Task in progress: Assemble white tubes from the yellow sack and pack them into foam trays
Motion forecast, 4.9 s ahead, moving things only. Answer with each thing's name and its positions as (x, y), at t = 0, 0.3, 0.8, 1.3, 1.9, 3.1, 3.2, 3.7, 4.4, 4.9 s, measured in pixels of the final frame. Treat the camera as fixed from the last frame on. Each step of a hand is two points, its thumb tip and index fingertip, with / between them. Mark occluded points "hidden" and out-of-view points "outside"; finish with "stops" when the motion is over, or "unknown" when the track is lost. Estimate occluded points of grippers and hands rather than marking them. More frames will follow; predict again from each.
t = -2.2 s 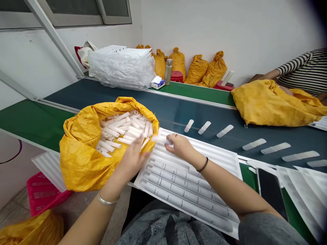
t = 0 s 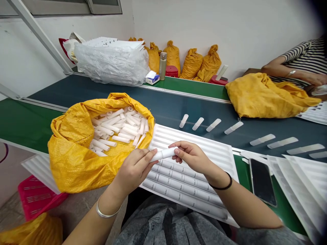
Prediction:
translucent white tube: (156, 156) (152, 153) (147, 162) (174, 114) (190, 118) stops
short white printed tube base: (170, 152) (169, 150) (166, 157) (173, 119) (203, 126) stops
translucent white tube: hidden hidden hidden hidden (133, 142) (155, 156) (155, 156) (158, 135) (184, 116) (184, 116)
short white printed tube base: hidden hidden hidden hidden (203, 165) (171, 152) (170, 152) (167, 136) (181, 122) (181, 122)
translucent white tube: hidden hidden hidden hidden hidden hidden hidden hidden (138, 136) (168, 148)
short white printed tube base: hidden hidden hidden hidden hidden hidden hidden hidden (204, 166) (193, 151)
left hand: (154, 162)/(159, 150) (155, 161)/(157, 149) (160, 165)/(159, 146) (117, 141)/(121, 137) (139, 146)/(138, 140) (157, 160)/(159, 150) (158, 161)/(162, 150) (142, 145)/(143, 136) (139, 139)/(138, 135) (166, 150)/(158, 142)
right hand: (174, 150)/(169, 148) (173, 151)/(169, 146) (169, 162)/(163, 155) (174, 120)/(176, 119) (207, 166)/(202, 161) (175, 151)/(171, 146) (174, 153)/(170, 148) (167, 138)/(166, 134) (204, 163)/(203, 164) (191, 155)/(186, 146)

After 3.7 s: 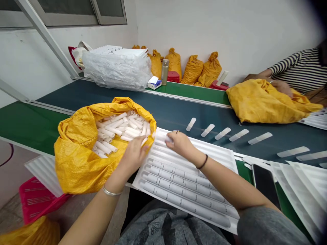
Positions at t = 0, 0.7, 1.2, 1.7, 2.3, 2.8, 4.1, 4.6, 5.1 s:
translucent white tube: (160, 138) (212, 123) stops
short white printed tube base: (169, 140) (208, 128) stops
translucent white tube: hidden (142, 137) (178, 150) (182, 160) (172, 154) (165, 150) (178, 149) (193, 120) (220, 124)
short white printed tube base: hidden (206, 168) (212, 152) (202, 158) (186, 151) (181, 144) (186, 151) (190, 125) (214, 129)
left hand: (144, 148)/(145, 139) (141, 142)/(141, 138) (168, 153)/(160, 145) (170, 163)/(171, 154) (159, 163)/(169, 155) (163, 161)/(164, 152) (169, 168)/(171, 149) (135, 139)/(130, 133) (139, 144)/(139, 137)
right hand: (168, 142)/(168, 138) (206, 167)/(205, 169) (192, 158)/(187, 149) (187, 155)/(181, 152) (179, 149)/(184, 163) (180, 156)/(175, 149) (178, 166)/(171, 157) (185, 127)/(188, 126) (219, 177)/(220, 180)

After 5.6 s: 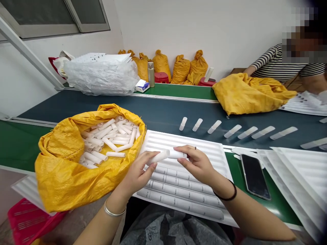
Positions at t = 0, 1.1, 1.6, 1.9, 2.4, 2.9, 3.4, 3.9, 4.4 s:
translucent white tube: (159, 157) (142, 159) (173, 122) (178, 121) stops
short white printed tube base: (177, 154) (152, 158) (172, 129) (177, 127) stops
translucent white tube: hidden hidden (116, 157) (128, 144) (167, 155) (152, 158) (149, 157) (150, 143) (174, 122)
short white printed tube base: hidden hidden hidden (220, 174) (186, 154) (164, 154) (162, 154) (160, 140) (172, 128)
left hand: (155, 164)/(160, 154) (141, 166)/(147, 152) (117, 155)/(119, 153) (128, 148)/(128, 143) (165, 161)/(169, 152) (155, 164)/(156, 151) (155, 162)/(157, 152) (141, 155)/(135, 138) (124, 150)/(127, 148)
right hand: (179, 159)/(174, 149) (158, 157)/(158, 152) (176, 129)/(179, 128) (222, 168)/(217, 169) (192, 158)/(185, 150) (176, 155)/(166, 152) (168, 158)/(163, 149) (162, 142)/(161, 140) (172, 128)/(175, 130)

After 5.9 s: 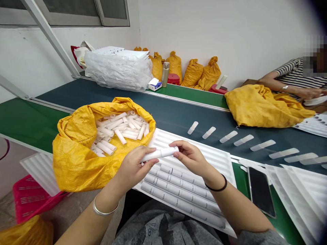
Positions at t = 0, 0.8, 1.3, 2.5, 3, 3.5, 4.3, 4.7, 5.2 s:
translucent white tube: (152, 156) (152, 164) (182, 120) (207, 125) stops
short white printed tube base: (170, 151) (168, 159) (178, 124) (201, 132) stops
translucent white tube: hidden hidden hidden (148, 150) (149, 158) (152, 161) (182, 122) (190, 124) (190, 124)
short white printed tube base: hidden hidden hidden (166, 147) (167, 156) (163, 160) (179, 128) (186, 130) (186, 130)
translucent white tube: hidden hidden hidden hidden hidden hidden (115, 148) (109, 150) (140, 143)
short white printed tube base: hidden hidden hidden hidden hidden hidden (177, 173) (177, 167) (178, 158)
left hand: (156, 160)/(156, 150) (165, 164)/(165, 149) (119, 141)/(125, 137) (155, 157)/(159, 145) (154, 160)/(156, 150) (157, 164)/(161, 153) (114, 157)/(115, 146) (124, 153)/(127, 153) (138, 146)/(140, 140)
right hand: (174, 153)/(170, 146) (176, 157)/(170, 151) (177, 126)/(178, 125) (176, 153)/(171, 146) (173, 154)/(169, 147) (168, 157)/(162, 154) (179, 130)/(184, 129) (173, 169)/(174, 171) (180, 164)/(178, 159)

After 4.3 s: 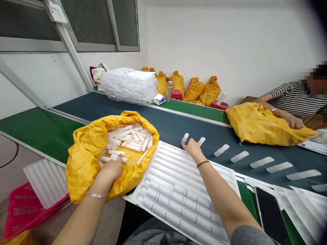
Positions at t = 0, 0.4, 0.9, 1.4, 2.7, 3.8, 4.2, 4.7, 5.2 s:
translucent white tube: (185, 137) (227, 148) stops
short white printed tube base: (183, 142) (222, 152) stops
translucent white tube: (121, 159) (116, 160) (147, 155) (172, 168) (167, 171) (198, 136) (203, 139) stops
short white printed tube base: (180, 189) (181, 183) (182, 173) (183, 169) (177, 173) (195, 139) (205, 144) stops
translucent white tube: hidden hidden hidden hidden hidden hidden (122, 151) (156, 156) (167, 161)
short white printed tube base: hidden hidden hidden hidden hidden (192, 195) (192, 195) (191, 178) (185, 162)
left hand: (118, 168)/(120, 156) (128, 164)/(131, 164) (143, 158)/(145, 152) (162, 175)/(164, 166) (164, 181)/(167, 173) (123, 152)/(123, 149) (121, 159)/(121, 155) (153, 159)/(153, 153) (166, 164)/(158, 158)
right hand: (183, 144)/(187, 143) (176, 185)/(177, 187) (184, 179)/(182, 174) (186, 174)/(181, 164) (174, 183)/(170, 172) (190, 139)/(191, 139) (192, 160)/(193, 161) (194, 183)/(190, 178) (189, 168)/(183, 160)

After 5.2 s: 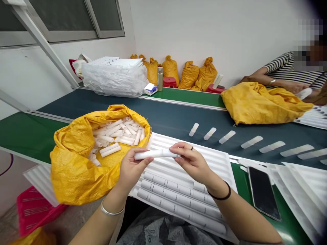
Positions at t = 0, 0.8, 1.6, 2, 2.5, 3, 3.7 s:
translucent white tube: (148, 154) (145, 164) (145, 165) (152, 165) (190, 128) (195, 130) (195, 130)
short white printed tube base: (171, 153) (165, 158) (164, 161) (162, 160) (187, 134) (192, 136) (192, 136)
translucent white tube: hidden hidden hidden hidden (121, 149) (147, 156) (157, 162)
short white printed tube base: hidden hidden hidden hidden (199, 187) (197, 178) (181, 159)
left hand: (153, 156)/(146, 151) (151, 168)/(154, 158) (153, 168)/(155, 156) (153, 169)/(152, 149) (120, 153)/(121, 149) (152, 160)/(148, 150) (158, 165)/(154, 159)
right hand: (176, 158)/(169, 151) (171, 158)/(167, 151) (172, 164)/(165, 155) (166, 157)/(165, 154) (190, 137)/(193, 137) (197, 179)/(194, 175) (184, 162)/(182, 153)

